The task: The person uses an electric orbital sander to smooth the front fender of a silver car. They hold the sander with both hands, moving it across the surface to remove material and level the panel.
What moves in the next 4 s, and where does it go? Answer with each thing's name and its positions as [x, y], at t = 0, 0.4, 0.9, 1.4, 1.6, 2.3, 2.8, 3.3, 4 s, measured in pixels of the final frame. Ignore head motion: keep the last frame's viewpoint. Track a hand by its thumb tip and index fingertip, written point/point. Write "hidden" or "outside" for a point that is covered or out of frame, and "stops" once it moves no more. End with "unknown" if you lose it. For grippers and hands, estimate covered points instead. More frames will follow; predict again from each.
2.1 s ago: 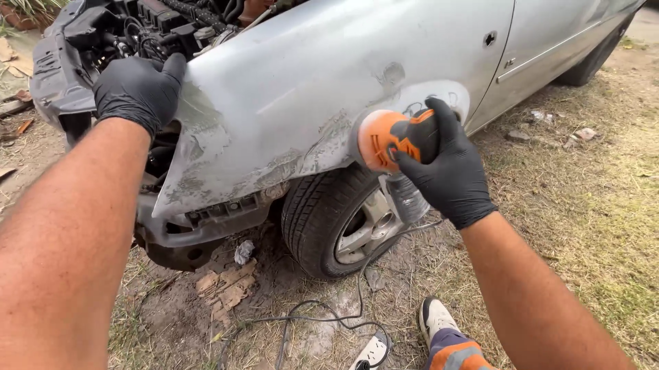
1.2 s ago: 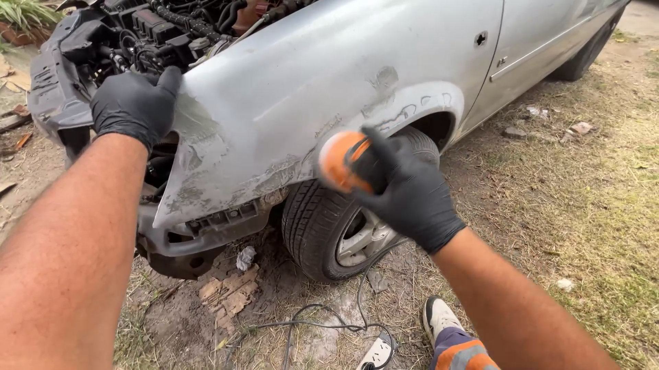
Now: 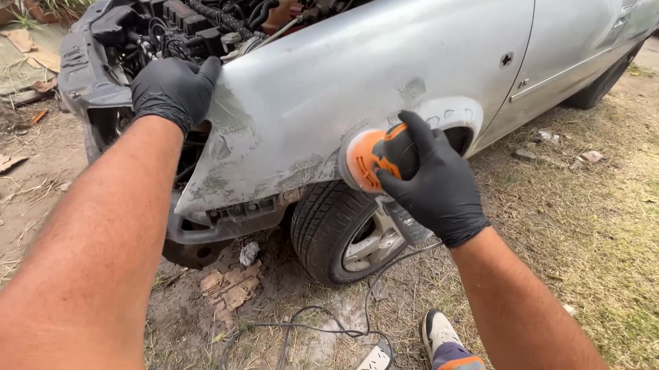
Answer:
orange and black orbital sander: [381, 158] [384, 147] [396, 146] [385, 153] [382, 157] [392, 148] [397, 147] [386, 145] [371, 161]
left hand: [215, 58]/[197, 101] [214, 57]/[203, 101] [215, 64]/[204, 79] [215, 56]/[192, 103] [214, 56]/[199, 97] [215, 57]/[196, 97] [214, 63]/[203, 79] stops
right hand: [380, 174]/[400, 117] [386, 169]/[405, 113] [395, 165]/[423, 110] [378, 168]/[405, 120] [378, 173]/[404, 122] [386, 161]/[417, 112] [394, 158]/[424, 109] [382, 160]/[414, 107] [370, 180]/[395, 121]

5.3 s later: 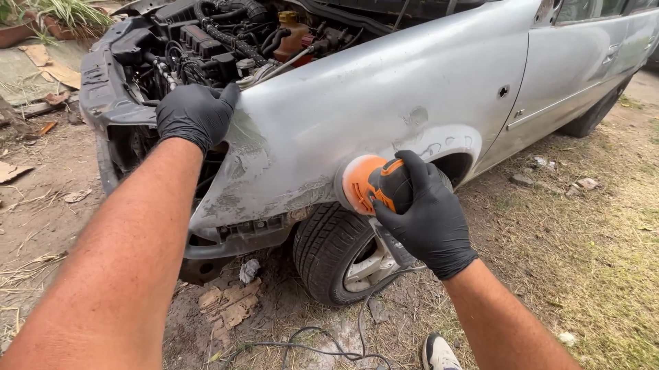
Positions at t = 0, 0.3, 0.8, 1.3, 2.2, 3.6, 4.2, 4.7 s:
orange and black orbital sander: [377, 185] [376, 185] [382, 186] [416, 159] [373, 197] [396, 181] [408, 173] [405, 174]
right hand: [376, 204]/[399, 152] [375, 205]/[397, 154] [379, 206]/[402, 155] [411, 171]/[441, 127] [374, 222]/[387, 165] [391, 202]/[413, 149] [406, 185]/[431, 136] [405, 187]/[428, 137]

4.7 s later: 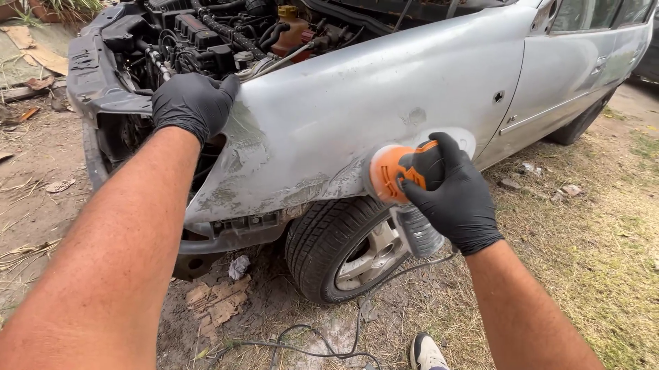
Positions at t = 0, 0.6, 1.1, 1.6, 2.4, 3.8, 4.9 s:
orange and black orbital sander: [406, 173] [389, 186] [406, 174] [398, 177] [399, 183] [360, 205] [354, 210]
left hand: [237, 80]/[223, 91] [237, 79]/[222, 93] [238, 80]/[224, 93] [236, 81]/[225, 92] [238, 75]/[216, 113] [237, 79]/[224, 90] [237, 80]/[224, 94]
right hand: [405, 185]/[430, 136] [387, 206]/[407, 150] [404, 187]/[428, 137] [394, 199]/[415, 142] [396, 197]/[416, 153] [366, 236]/[368, 176] [361, 243]/[354, 184]

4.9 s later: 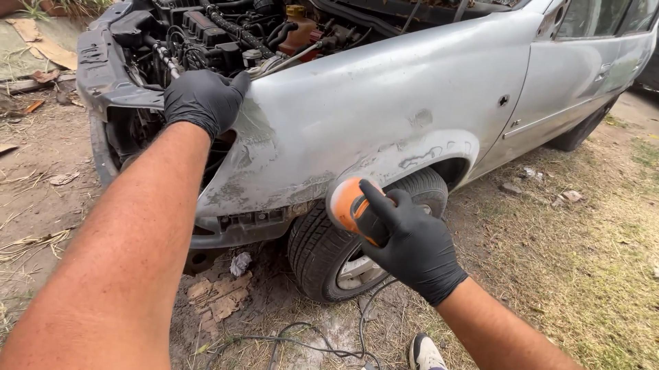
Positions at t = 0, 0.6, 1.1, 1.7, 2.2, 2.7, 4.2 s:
orange and black orbital sander: [360, 209] [376, 195] [355, 212] [378, 197] [353, 213] [368, 201] [394, 184]
left hand: [248, 77]/[234, 91] [248, 73]/[226, 110] stops
right hand: [366, 241]/[361, 183] [383, 219]/[390, 161] [364, 244]/[359, 189] [381, 217]/[393, 161] [363, 246]/[357, 187] [371, 224]/[376, 167] [396, 200]/[410, 148]

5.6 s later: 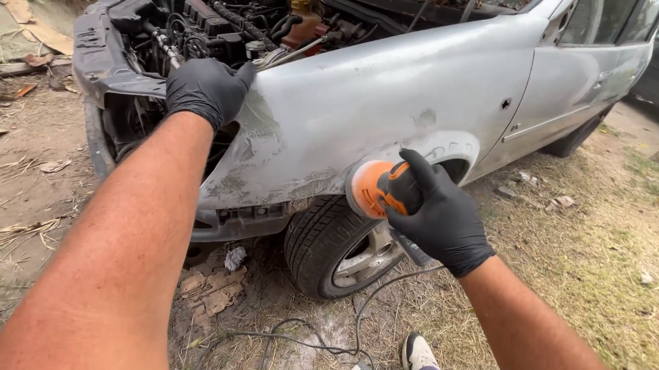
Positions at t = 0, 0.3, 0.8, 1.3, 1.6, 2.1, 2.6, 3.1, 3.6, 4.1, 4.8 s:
orange and black orbital sander: [386, 189] [394, 186] [398, 184] [414, 174] [382, 191] [384, 191] [390, 188] [433, 170] [412, 178] [417, 172] [370, 203]
left hand: [255, 63]/[227, 103] [254, 63]/[228, 101] [253, 62]/[226, 103] [252, 63]/[227, 102] [253, 63]/[228, 100] [253, 64]/[227, 101] [255, 63]/[226, 102] [261, 70]/[243, 81] [257, 62]/[235, 88] [256, 62]/[229, 105] [256, 63]/[238, 91]
right hand: [392, 212]/[403, 154] [396, 208]/[411, 149] [399, 200]/[414, 147] [411, 186]/[437, 138] [386, 215]/[400, 157] [384, 214]/[401, 157] [392, 217]/[414, 153] [429, 184]/[472, 138] [408, 199]/[431, 150] [413, 191]/[442, 143] [365, 228]/[378, 186]

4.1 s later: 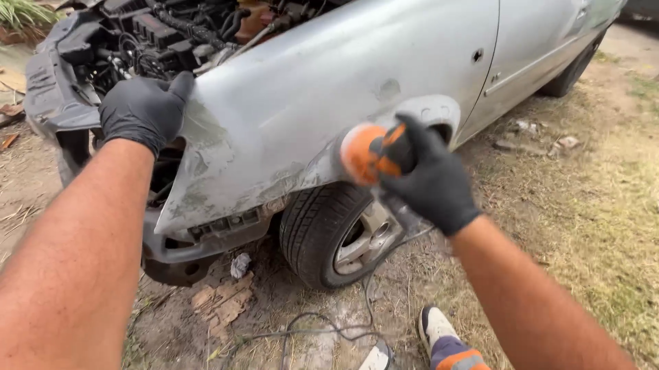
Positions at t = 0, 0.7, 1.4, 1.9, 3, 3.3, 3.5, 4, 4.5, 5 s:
orange and black orbital sander: [377, 153] [333, 197] [369, 161] [359, 171] [390, 142] [389, 145] [373, 165] [409, 147] [389, 167] [383, 162]
left hand: [188, 72]/[173, 123] [187, 72]/[180, 106] [186, 73]/[174, 112] [188, 72]/[180, 111] [188, 72]/[171, 103] [188, 70]/[175, 109] [191, 71]/[170, 116] [186, 74]/[177, 100] [187, 73]/[171, 95] [185, 72]/[168, 95]
right hand: [376, 175]/[397, 117] [334, 223]/[336, 177] [368, 178]/[391, 123] [361, 195]/[375, 137] [388, 158]/[411, 110] [389, 158]/[407, 121] [369, 182]/[385, 137] [401, 159]/[429, 122] [387, 188]/[407, 138] [377, 179]/[419, 146]

